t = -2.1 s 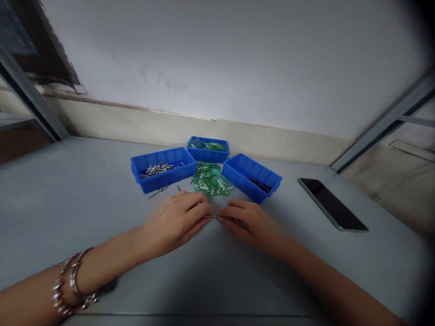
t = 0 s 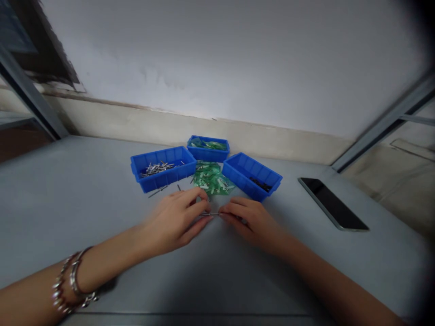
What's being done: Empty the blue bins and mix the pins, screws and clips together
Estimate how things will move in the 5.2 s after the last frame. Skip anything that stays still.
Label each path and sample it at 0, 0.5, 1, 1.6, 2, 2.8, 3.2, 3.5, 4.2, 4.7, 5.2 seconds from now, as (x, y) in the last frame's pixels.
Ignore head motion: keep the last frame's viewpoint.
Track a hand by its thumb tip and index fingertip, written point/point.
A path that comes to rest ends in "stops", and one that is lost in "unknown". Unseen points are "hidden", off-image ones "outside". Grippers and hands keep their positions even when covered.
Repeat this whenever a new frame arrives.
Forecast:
bunch of silver pins: (209, 215) (211, 214) (209, 213) (209, 214) (209, 213) (159, 169) (162, 170) hidden hidden hidden hidden
left hand: (209, 217)/(209, 214) (207, 218)/(209, 213) (208, 216)/(209, 211) (208, 217)/(210, 212) (207, 216)/(210, 212) (170, 165)/(162, 167) (172, 165)/(167, 161) (198, 210)/(205, 209) (200, 211)/(211, 206) (205, 226)/(209, 213) (198, 227)/(197, 233)
right hand: (223, 216)/(219, 220) (221, 218)/(216, 214) (223, 215)/(218, 218) (223, 215)/(218, 216) (221, 217)/(217, 212) (228, 216)/(220, 215) (228, 216)/(220, 216) (227, 215)/(218, 215) (224, 216)/(217, 217) stops

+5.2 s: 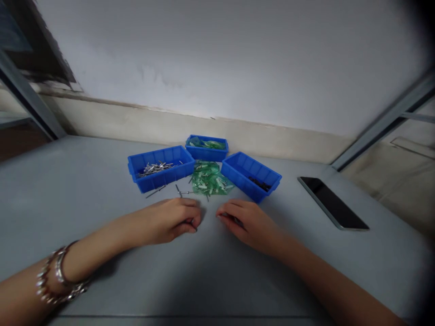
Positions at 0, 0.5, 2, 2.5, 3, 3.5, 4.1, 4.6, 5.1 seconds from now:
silver rivet pin: hidden (191, 220) hidden (212, 220) (207, 214) (208, 210) (208, 213) stops
left hand: (195, 227)/(194, 233) (185, 222)/(192, 224) (210, 229)/(213, 229) (207, 221)/(209, 223) (208, 217)/(206, 215) (204, 211)/(203, 212) (206, 213)/(206, 213) (206, 217)/(209, 215) (205, 218)/(208, 214)
right hand: (221, 217)/(216, 219) (223, 218)/(216, 221) (219, 223)/(213, 224) (216, 225)/(214, 229) (219, 220)/(218, 224) (219, 218)/(216, 217) stops

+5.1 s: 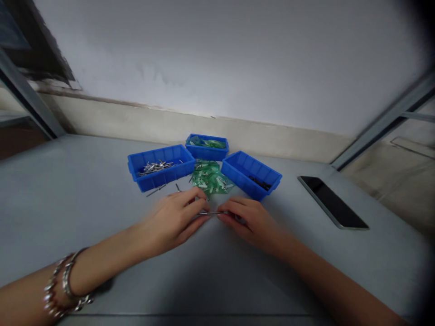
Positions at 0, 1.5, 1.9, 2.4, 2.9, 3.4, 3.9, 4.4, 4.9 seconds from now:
silver rivet pin: (208, 213) (197, 196) (151, 156) hidden hidden hidden hidden hidden hidden
left hand: (206, 218)/(208, 213) (198, 198)/(199, 196) (159, 154)/(154, 152) (158, 161)/(155, 161) (159, 161)/(156, 161) (159, 160)/(155, 158) (159, 187)/(165, 187) (157, 191)/(166, 190) (189, 200)/(201, 195)
right hand: (219, 217)/(217, 218) (222, 213)/(216, 205) (225, 214)/(216, 210) (226, 215)/(216, 212) (226, 214)/(216, 212) (225, 214)/(215, 212) (225, 215)/(215, 213) (224, 217)/(216, 217) (220, 214)/(215, 207)

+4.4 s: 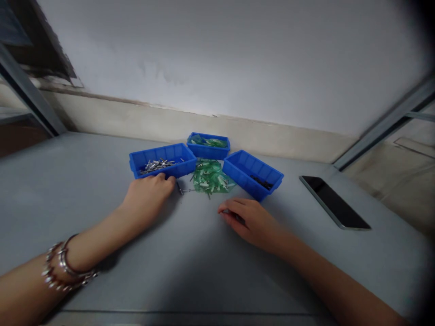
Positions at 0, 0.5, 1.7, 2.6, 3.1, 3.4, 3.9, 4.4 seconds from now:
bunch of thin metal pins: hidden hidden hidden (216, 219) (215, 219) (216, 219) (184, 188) (158, 162)
left hand: (158, 189)/(168, 188) (191, 198)/(203, 193) (210, 225)/(220, 223) (213, 220)/(216, 219) (213, 224)/(218, 219) (213, 221)/(217, 218) (196, 192)/(201, 188) (166, 158)/(165, 156)
right hand: (225, 215)/(218, 216) (222, 213)/(217, 206) (220, 222)/(217, 228) (219, 221)/(219, 225) (220, 221)/(220, 226) (220, 220)/(218, 223) (222, 216)/(215, 207) (223, 218)/(216, 214)

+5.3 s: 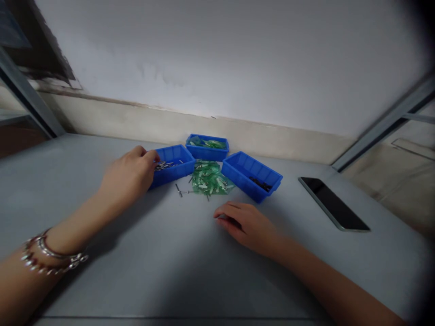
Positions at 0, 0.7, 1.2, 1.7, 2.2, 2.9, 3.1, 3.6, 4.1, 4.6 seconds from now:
bunch of silver pins: (181, 192) (181, 192) hidden hidden hidden hidden hidden hidden (211, 208) (206, 213)
left hand: (159, 162)/(157, 160) (157, 163)/(157, 161) (190, 186)/(195, 181) (197, 209)/(207, 201) (189, 204)/(198, 203) (181, 196)/(187, 199) (184, 196)/(188, 199) (190, 195)/(197, 194) (203, 210)/(208, 209) (206, 217)/(210, 213)
right hand: (222, 221)/(215, 223) (222, 219)/(215, 221) (222, 218)/(215, 218) (223, 219)/(215, 217) (222, 218)/(216, 220) (222, 219)/(216, 222) (221, 220)/(216, 222) (224, 211)/(216, 202) (220, 215)/(216, 213) (222, 215)/(219, 218)

